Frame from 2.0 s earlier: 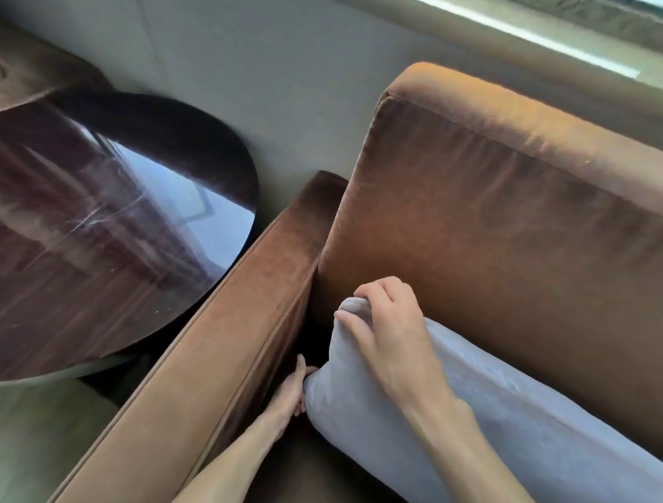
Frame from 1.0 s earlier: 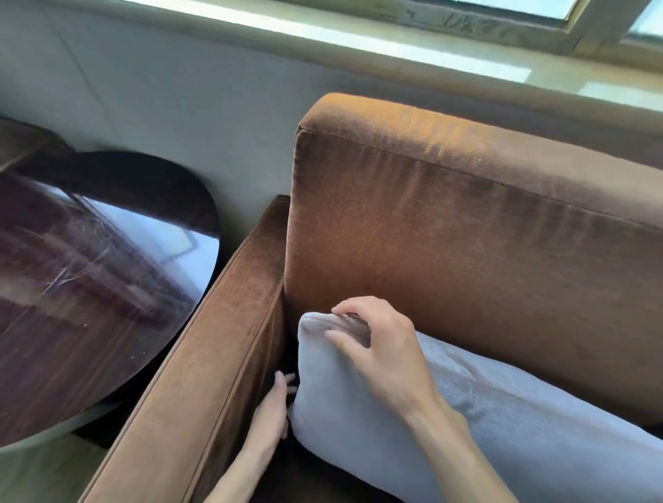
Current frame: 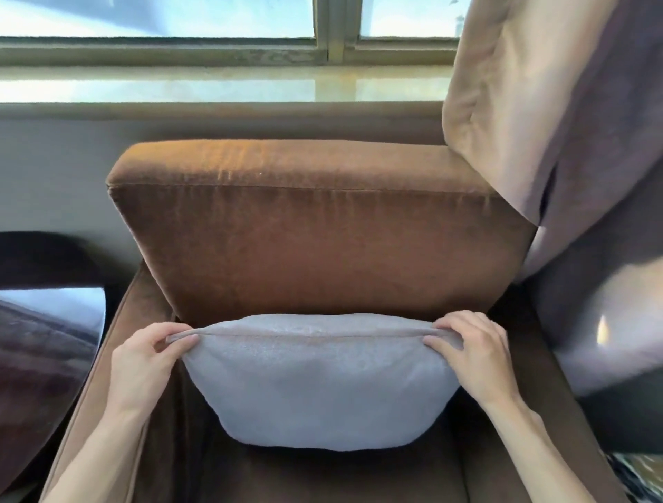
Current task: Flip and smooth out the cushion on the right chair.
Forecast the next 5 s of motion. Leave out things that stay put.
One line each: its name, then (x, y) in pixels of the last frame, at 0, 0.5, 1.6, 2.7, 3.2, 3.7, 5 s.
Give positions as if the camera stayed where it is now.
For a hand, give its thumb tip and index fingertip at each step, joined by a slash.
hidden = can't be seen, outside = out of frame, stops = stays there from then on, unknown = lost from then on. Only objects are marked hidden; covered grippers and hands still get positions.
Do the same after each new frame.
light gray cushion: (323, 379) (344, 377) (305, 377) (330, 380) (319, 389) (328, 374) (328, 369)
left hand: (193, 338)/(195, 334) (225, 347)/(225, 331) (470, 340)/(459, 340) (299, 358)/(302, 328) (316, 390)/(315, 359) (292, 369)/(293, 341) (313, 413)/(307, 382)
right hand: (428, 342)/(434, 334) (465, 331)/(466, 332) (426, 419)/(417, 417) (360, 352)/(371, 318) (333, 395)/(331, 364) (395, 376)/(402, 341) (341, 418)/(331, 393)

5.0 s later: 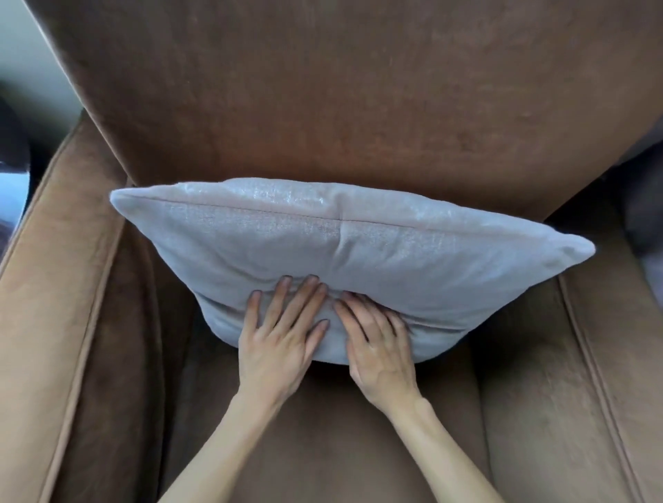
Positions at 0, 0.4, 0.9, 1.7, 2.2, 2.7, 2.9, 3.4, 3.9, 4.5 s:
left hand: (319, 321)/(314, 282) (280, 338)/(282, 300) (313, 361)/(323, 338) (317, 375)/(326, 336) (262, 400)/(279, 342) (257, 330)/(281, 299) (225, 321)/(242, 299) (288, 270)/(290, 149) (279, 246)/(280, 192) (200, 221)/(206, 189)
right hand: (355, 329)/(344, 298) (411, 359)/(402, 330) (341, 353)/(330, 340) (339, 364)/(332, 337) (370, 384)/(367, 350) (395, 332)/(378, 305) (436, 335)/(425, 311) (385, 281)/(402, 178) (397, 254)/(414, 209) (478, 248)/(480, 218)

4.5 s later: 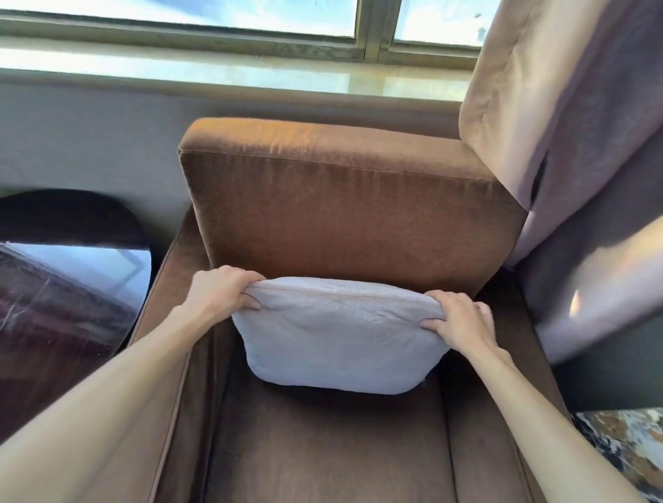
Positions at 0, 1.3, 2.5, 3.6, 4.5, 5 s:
left hand: (263, 301)/(265, 281) (318, 318)/(311, 294) (288, 302)/(270, 295) (227, 292)/(226, 296) (234, 339)/(257, 344) (236, 342)/(267, 361)
right hand: (420, 319)/(422, 301) (368, 323)/(376, 300) (404, 316)/(409, 317) (490, 319)/(481, 322) (224, 293)/(229, 288) (241, 284)/(234, 291)

